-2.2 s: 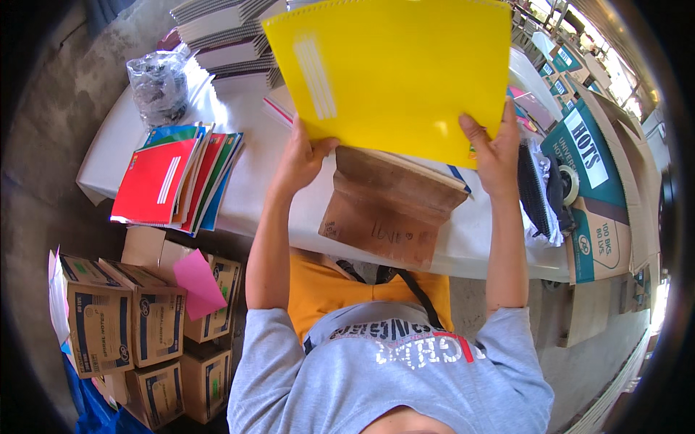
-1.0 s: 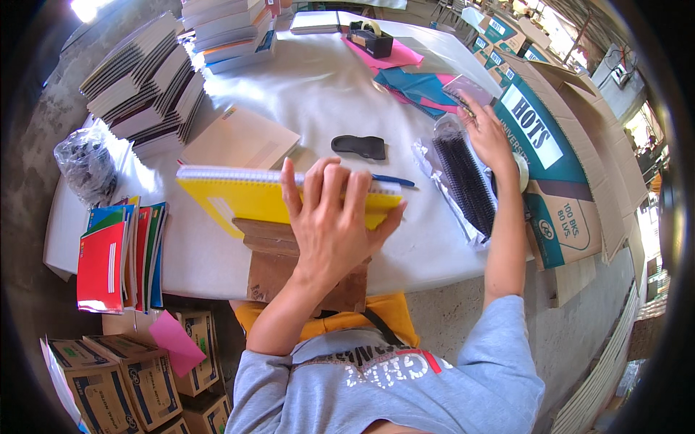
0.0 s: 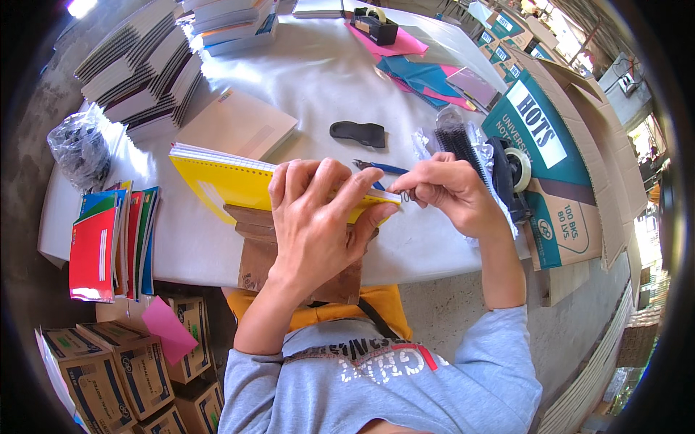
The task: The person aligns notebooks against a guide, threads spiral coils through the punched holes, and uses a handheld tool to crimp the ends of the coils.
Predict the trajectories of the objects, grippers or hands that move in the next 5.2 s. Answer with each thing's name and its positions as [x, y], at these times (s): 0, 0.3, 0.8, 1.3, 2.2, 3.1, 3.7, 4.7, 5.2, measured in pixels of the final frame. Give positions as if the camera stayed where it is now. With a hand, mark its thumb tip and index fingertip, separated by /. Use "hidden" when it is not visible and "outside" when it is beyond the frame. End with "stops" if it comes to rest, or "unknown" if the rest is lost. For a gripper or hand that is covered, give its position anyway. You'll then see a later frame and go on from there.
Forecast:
yellow notebook: [277, 190] [273, 196] [272, 200] [273, 196] [271, 201] [274, 210] [268, 205] [260, 197] [273, 189]
black spiral coil: [413, 197] [414, 214] [427, 220] [430, 220] [441, 253] [427, 234] [439, 231] [414, 223] [418, 195]
black rubber pad: [358, 133] [358, 133] [358, 133] [358, 133] [360, 131] [460, 208] [456, 147] [437, 102] [437, 149]
left hand: [385, 210]/[372, 177] [379, 220]/[363, 200] [382, 212]/[359, 185] [366, 210]/[327, 191] [367, 238]/[334, 211] [385, 220]/[325, 211] [383, 216]/[326, 183] [365, 201]/[300, 132] [350, 186]/[291, 156]
right hand: [413, 192]/[397, 191] [404, 199]/[389, 198] [406, 230]/[396, 201] [406, 190]/[381, 188] [368, 142]/[363, 119] [412, 207]/[404, 203] [402, 174]/[394, 167] [389, 138]/[382, 121] [396, 161]/[387, 141]

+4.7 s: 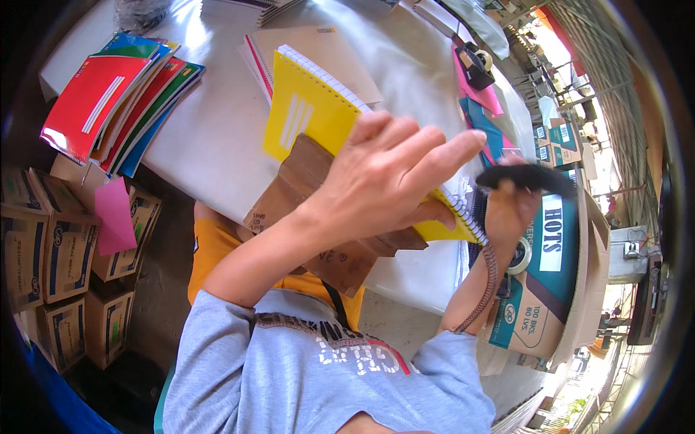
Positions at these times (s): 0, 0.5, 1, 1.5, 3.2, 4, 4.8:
yellow notebook: [358, 152] [370, 153] [371, 156] [352, 156] [379, 165] [381, 158] [382, 159]
black spiral coil: [491, 264] [492, 242] [487, 240] [468, 240] [423, 177] [414, 153] [404, 143]
black rubber pad: [526, 179] [514, 214] [517, 228] [458, 204] [386, 107] [455, 71] [456, 42]
left hand: [447, 218]/[455, 132] [440, 198]/[412, 137] [429, 201]/[406, 144] [431, 213]/[412, 113] [374, 156]/[333, 96] [378, 139]/[306, 54] [370, 129]/[309, 57]
right hand: [481, 179]/[484, 163] [488, 205]/[490, 185] [465, 193]/[458, 184] [442, 166]/[435, 156] [399, 115]/[388, 96] [422, 80]/[427, 55] [417, 64]/[422, 36]

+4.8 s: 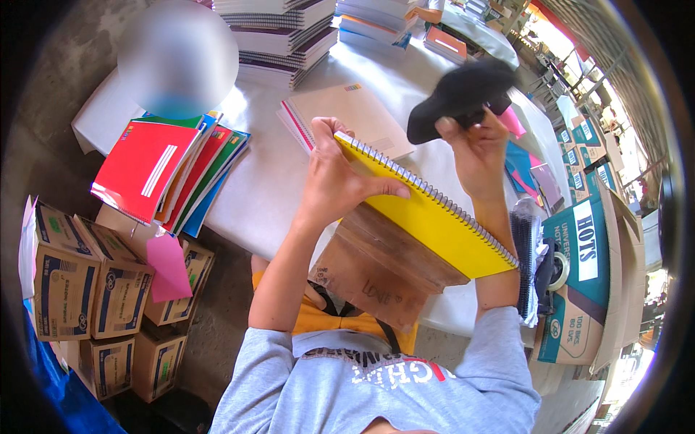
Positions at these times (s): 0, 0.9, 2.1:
yellow notebook: [418, 212] [417, 217] [399, 199]
black spiral coil: [434, 195] [431, 200] [452, 223]
black rubber pad: [462, 98] [422, 130] [480, 198]
left hand: [405, 187]/[344, 130] [366, 148]/[349, 146] [399, 270]/[415, 266]
right hand: [434, 127]/[434, 102] [436, 151]/[433, 136] [423, 314]/[446, 285]

